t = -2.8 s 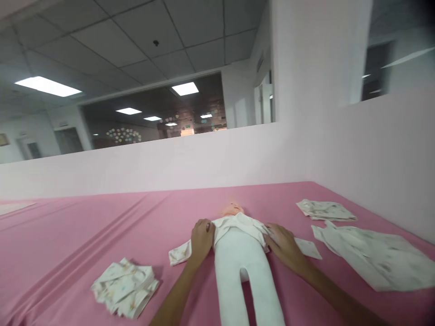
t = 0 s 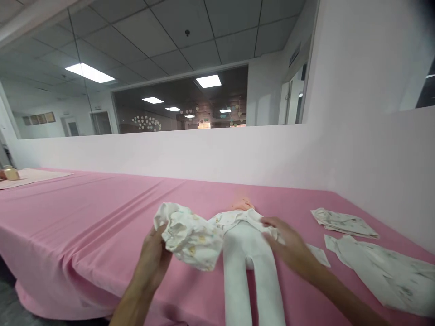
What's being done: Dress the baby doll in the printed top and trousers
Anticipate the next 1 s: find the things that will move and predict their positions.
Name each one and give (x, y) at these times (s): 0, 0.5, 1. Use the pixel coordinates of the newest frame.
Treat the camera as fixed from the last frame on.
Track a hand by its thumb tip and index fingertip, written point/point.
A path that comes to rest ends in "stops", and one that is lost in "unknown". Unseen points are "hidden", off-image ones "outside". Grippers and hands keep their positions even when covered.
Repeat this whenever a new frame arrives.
white printed baby trousers: (190, 237) (226, 257) (237, 250)
left hand: (173, 221)/(174, 216) (206, 226)/(193, 208) (217, 211)/(216, 215)
right hand: (271, 234)/(266, 222) (244, 220)/(237, 223) (266, 196)/(257, 197)

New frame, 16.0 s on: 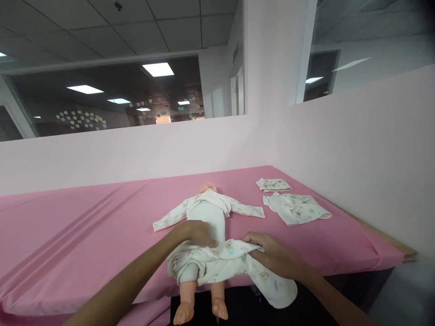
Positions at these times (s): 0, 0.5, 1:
white printed baby trousers: (224, 260) (220, 250) (215, 245)
left hand: (217, 249)/(202, 244) (212, 219)/(199, 228) (203, 214)/(197, 215)

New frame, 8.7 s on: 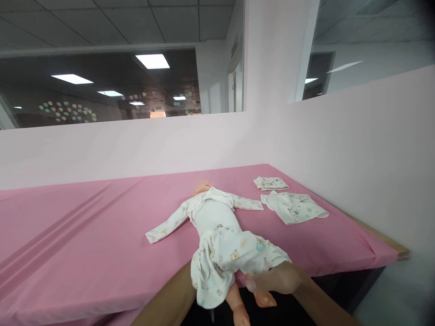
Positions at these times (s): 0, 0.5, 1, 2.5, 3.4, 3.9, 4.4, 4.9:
white printed baby trousers: hidden (229, 259) (232, 251) (244, 271) (252, 280) (264, 286) (276, 277) (281, 283)
baby doll in printed top: (214, 217) (214, 217) (214, 217) (214, 208) (221, 214) (224, 218) stops

